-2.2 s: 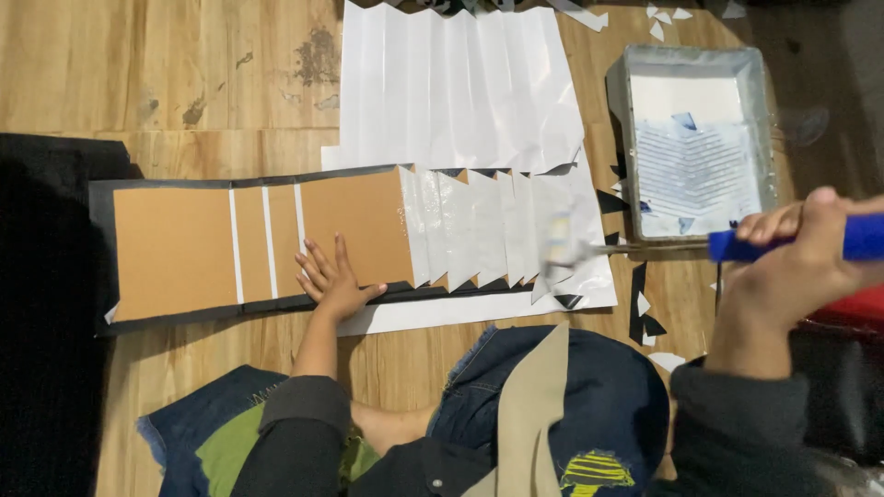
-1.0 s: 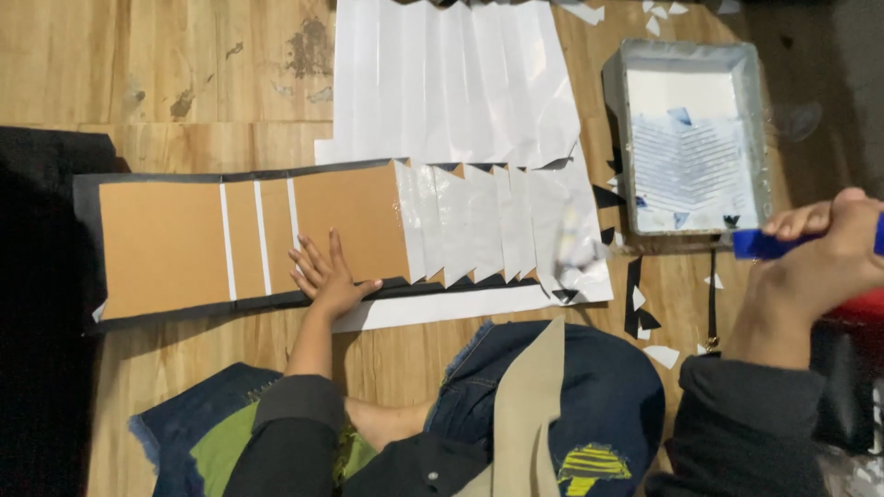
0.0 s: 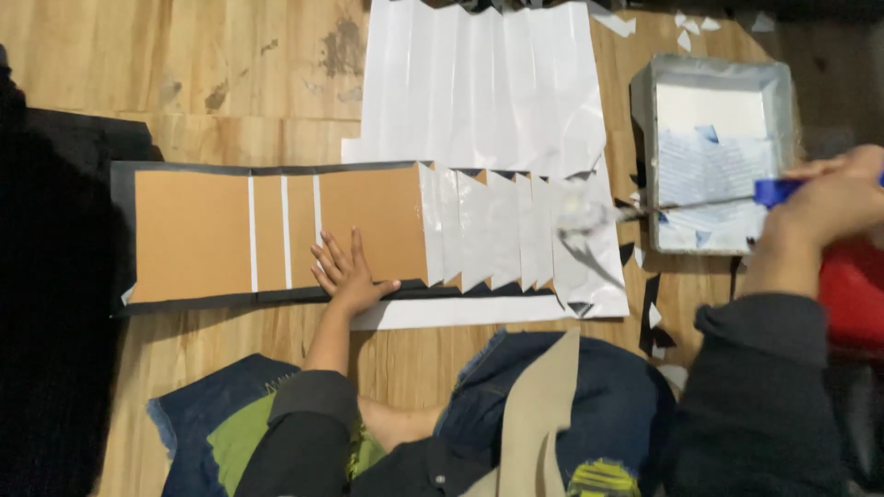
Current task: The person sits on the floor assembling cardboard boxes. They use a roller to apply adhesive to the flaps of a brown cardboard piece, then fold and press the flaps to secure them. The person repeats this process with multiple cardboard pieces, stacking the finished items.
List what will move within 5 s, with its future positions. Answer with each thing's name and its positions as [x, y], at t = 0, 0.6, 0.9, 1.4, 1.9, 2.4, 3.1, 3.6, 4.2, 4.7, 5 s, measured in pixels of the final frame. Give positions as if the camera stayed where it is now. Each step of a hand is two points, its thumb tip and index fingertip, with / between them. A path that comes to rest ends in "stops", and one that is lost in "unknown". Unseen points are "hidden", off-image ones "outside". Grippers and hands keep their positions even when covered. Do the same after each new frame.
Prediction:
glue roller with blue handle: [746, 196] [618, 272] [608, 238] [692, 203] [624, 296] [764, 296] [741, 221] [714, 206] [691, 288] [731, 291] [750, 292]
right hand: [843, 163]/[833, 176] [680, 217]/[713, 233] [680, 169]/[700, 190] [784, 168]/[809, 169] [713, 252]/[735, 264] [872, 262]/[883, 283] [849, 168]/[869, 182] [806, 166]/[832, 172] [769, 252]/[796, 261] unknown

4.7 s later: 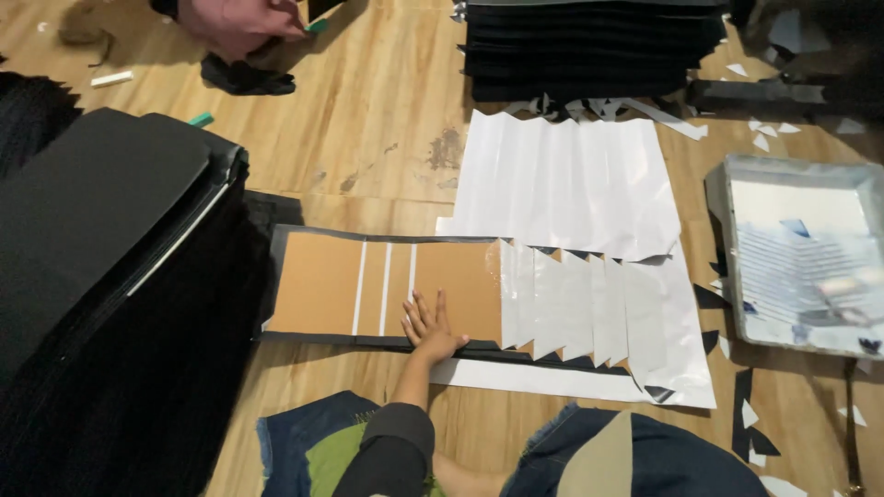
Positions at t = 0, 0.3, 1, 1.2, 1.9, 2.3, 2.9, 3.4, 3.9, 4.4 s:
glue roller with blue handle: [827, 381] [851, 387] [861, 374] stops
fanned stack of brown cardboard pieces with white flaps: [449, 294] [449, 294] [449, 294] [449, 294] [449, 294] [449, 294] [451, 294] [451, 294] [460, 288] [471, 289]
left hand: [467, 339]/[439, 291] [465, 344]/[439, 295] [470, 339]/[449, 296] [469, 338]/[452, 297] [468, 339]/[453, 299] [467, 337]/[452, 297] [465, 330]/[439, 301] [411, 329]/[405, 347] [387, 326]/[363, 339] [404, 326]/[361, 340]

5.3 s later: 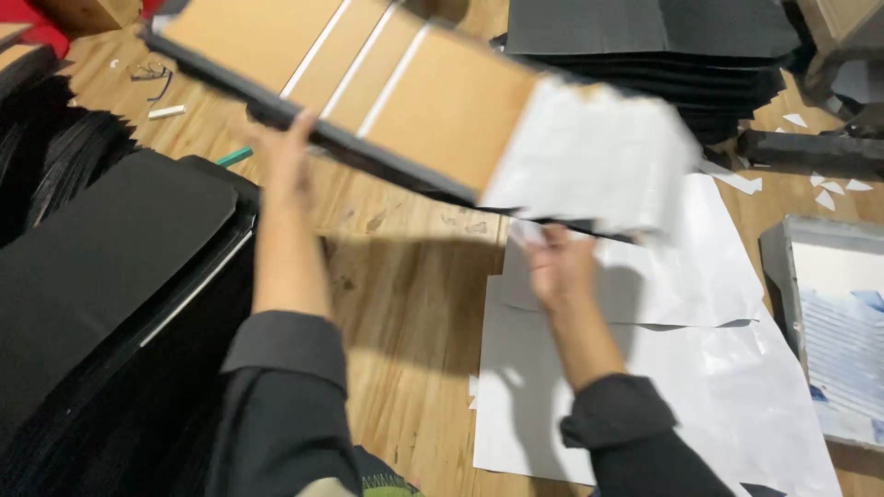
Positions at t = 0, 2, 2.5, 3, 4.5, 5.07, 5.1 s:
black-backed brown cardboard piece: [90, 262] [90, 262] [90, 262] [90, 262] [90, 262] [158, 419] [208, 406]
right hand: [569, 231]/[560, 226] [529, 494]/[533, 440] [539, 492]/[543, 432] outside/[519, 432] [541, 466]/[528, 425] [504, 464]/[555, 402] [502, 462]/[567, 400]

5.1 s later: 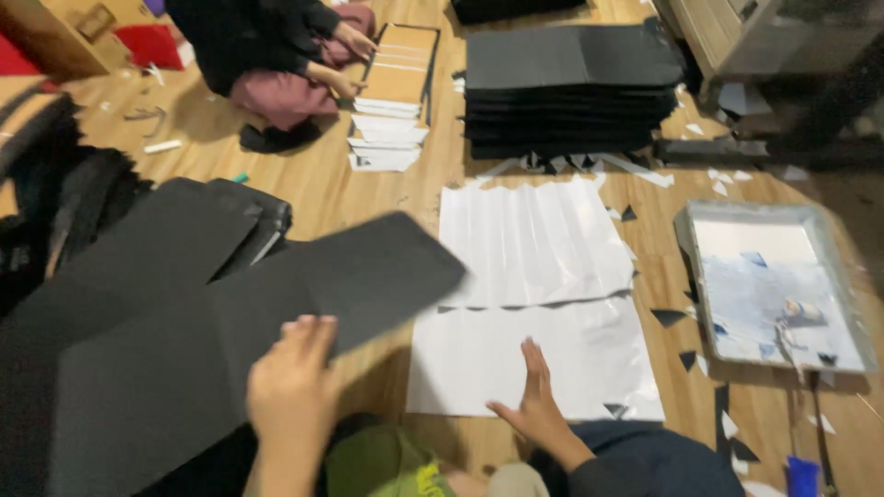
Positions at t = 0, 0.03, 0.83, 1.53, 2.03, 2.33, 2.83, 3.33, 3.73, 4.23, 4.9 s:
black-backed brown cardboard piece: [242, 352] [275, 342] [459, 352] [461, 368] [462, 359] [464, 360] [490, 333] [496, 337] stops
black-backed brown cardboard piece: [117, 262] [117, 262] [117, 262] [117, 262] [117, 262] [117, 262] [117, 262] [117, 262] [117, 262] [168, 314] [450, 353]
left hand: [317, 373]/[326, 322] [339, 381]/[356, 330] [400, 349]/[389, 329] [354, 380]/[326, 382] [367, 379]/[338, 385] [363, 378]/[337, 384] [382, 363]/[371, 354] [346, 330]/[330, 302] [209, 288]/[175, 275] [224, 316]/[245, 306] [414, 380]/[401, 362]
right hand: [492, 404]/[527, 347] [490, 398]/[535, 342] [562, 347]/[571, 338] [569, 410]/[583, 389] [561, 398]/[573, 366] [569, 406]/[574, 371] [596, 394]/[609, 374] [596, 399]/[615, 371] [587, 384]/[598, 373] [574, 370]/[578, 358] [544, 390]/[535, 378]

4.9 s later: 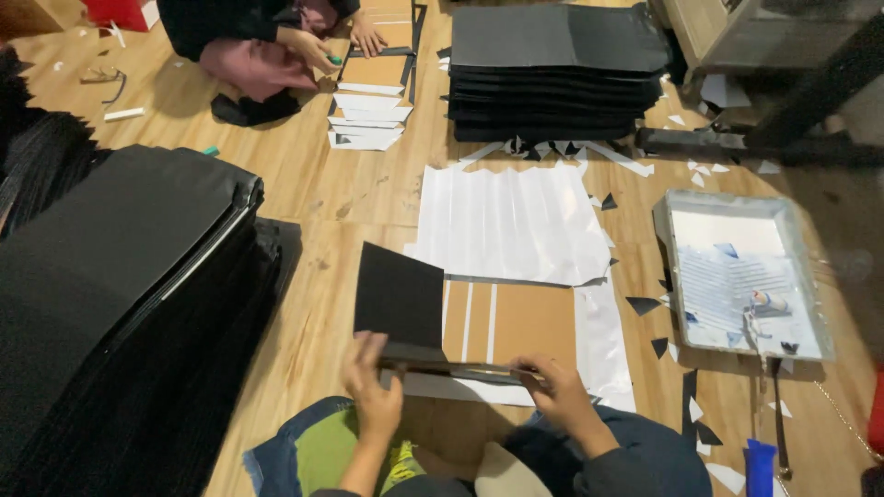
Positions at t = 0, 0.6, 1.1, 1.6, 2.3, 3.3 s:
black-backed brown cardboard piece: [428, 338] [434, 302] [450, 326] [449, 332] [448, 326] [457, 328]
left hand: [391, 365]/[378, 347] [329, 348]/[322, 343] [360, 355]/[352, 354] [353, 363]/[327, 359] [380, 367]/[358, 350] [409, 370]/[409, 353]
right hand: [522, 376]/[513, 364] [563, 327]/[584, 325] [562, 376]/[572, 364] [571, 383]/[575, 376] [538, 405]/[546, 402] [521, 395]/[533, 393]

